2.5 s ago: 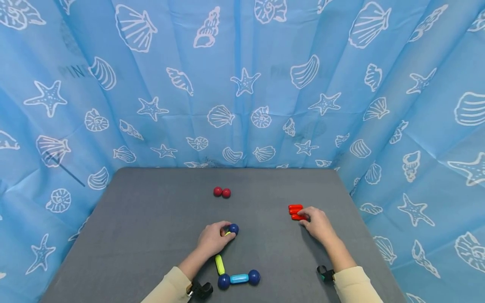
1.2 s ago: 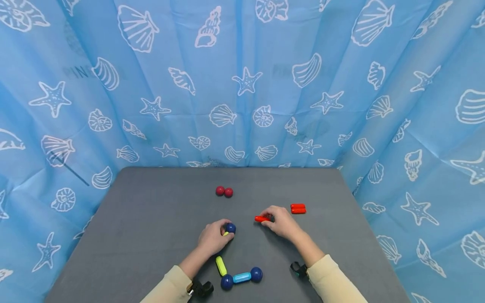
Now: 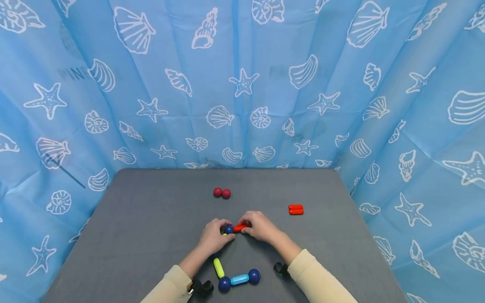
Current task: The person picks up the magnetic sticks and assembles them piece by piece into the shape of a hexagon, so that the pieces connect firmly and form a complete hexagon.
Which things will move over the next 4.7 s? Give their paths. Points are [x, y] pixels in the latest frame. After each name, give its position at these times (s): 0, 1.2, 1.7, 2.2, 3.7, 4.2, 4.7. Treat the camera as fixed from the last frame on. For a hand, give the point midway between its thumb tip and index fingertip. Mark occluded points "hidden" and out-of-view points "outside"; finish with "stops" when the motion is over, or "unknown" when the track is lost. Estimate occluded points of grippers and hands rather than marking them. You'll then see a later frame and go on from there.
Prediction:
chain of blue magnetic balls with yellow and blue sticks: [219, 268] [222, 276] [222, 278] [221, 279] stops
red magnetic stick: [240, 228] [230, 229] [230, 229] [225, 228] [223, 228] [226, 229] [229, 229]
red magnetic ball: [226, 194] [226, 194] [226, 194] [226, 194] [232, 202] [237, 221] [238, 223]
left hand: [239, 231] [231, 232] [232, 233] [229, 231] [230, 231] [233, 231] [238, 229]
right hand: [244, 228] [299, 215] [301, 214] [277, 204] [236, 203] [241, 222] [243, 225]

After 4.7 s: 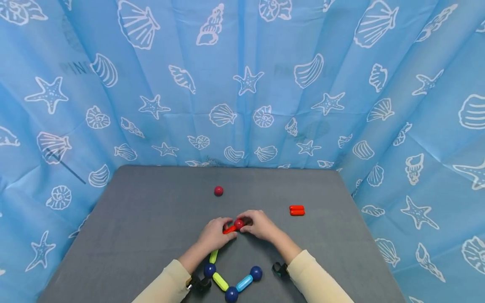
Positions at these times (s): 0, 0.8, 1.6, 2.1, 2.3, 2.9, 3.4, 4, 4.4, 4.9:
chain of blue magnetic balls with yellow and blue sticks: [221, 282] [219, 286] [228, 289] [228, 289] [229, 289] [230, 293] [230, 290] [230, 291] [230, 294] [229, 295]
red magnetic stick: [230, 229] [216, 231] [222, 231] [223, 231] [222, 233] hidden hidden hidden [208, 250] [205, 252]
red magnetic stick: [297, 213] [296, 212] [297, 215] [278, 219] [271, 220] [254, 217] [240, 222] [234, 225] [226, 227] [223, 228]
red magnetic ball: [239, 223] [222, 225] [227, 226] [228, 225] [227, 226] [224, 228] [223, 225] [224, 226] hidden hidden
left hand: [239, 228] [227, 226] [233, 228] [236, 227] [236, 227] [234, 228] [234, 228] [236, 227] [231, 229] [229, 229]
right hand: [244, 224] [297, 213] [303, 218] [284, 221] [276, 222] [258, 219] [245, 223] [240, 226] [242, 209] [228, 189]

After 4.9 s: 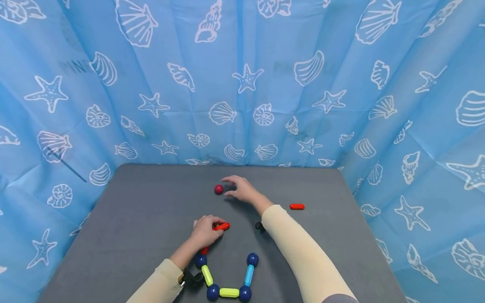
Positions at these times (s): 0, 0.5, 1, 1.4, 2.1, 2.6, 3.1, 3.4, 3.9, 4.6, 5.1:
red magnetic stick: [297, 206] [297, 206] [297, 206] [297, 206] [297, 206] [297, 206] [294, 206] [296, 207] [274, 212] [247, 233] [246, 234]
red magnetic ball: [218, 189] [222, 191] [234, 202] [239, 215] [239, 223] stops
left hand: [229, 227] [228, 230] [229, 228] [229, 228] [233, 229] [235, 229] [241, 232] [250, 256] [258, 273] stops
right hand: [228, 188] [226, 193] [236, 202] [242, 215] [245, 224] [248, 220] [294, 207] [300, 208] [278, 214] [252, 234] [251, 235]

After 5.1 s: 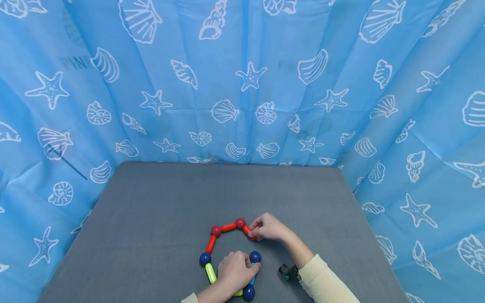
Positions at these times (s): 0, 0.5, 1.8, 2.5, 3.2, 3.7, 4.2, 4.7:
chain of blue magnetic balls with yellow and blue sticks: [237, 292] [239, 287] [245, 278] [251, 270] [254, 257] [254, 254] stops
red magnetic stick: [211, 244] [211, 244] [218, 239] [217, 241] [222, 234] [221, 231] stops
red magnetic stick: [228, 227] [228, 227] [235, 224] [230, 222] [234, 216] [233, 213] stops
red magnetic stick: [249, 232] [248, 237] [253, 233] [250, 226] [255, 216] [254, 214] stops
red magnetic ball: [216, 231] [216, 231] [224, 228] [218, 226] [225, 223] [224, 218] stops
red magnetic ball: [240, 223] [240, 223] [247, 222] [241, 217] [245, 211] [243, 208] stops
left hand: [259, 270] [258, 263] [228, 241] [233, 243] [235, 234] [234, 230] stops
right hand: [254, 234] [253, 237] [261, 244] [261, 259] [263, 243] [263, 241] [265, 233] [266, 232]

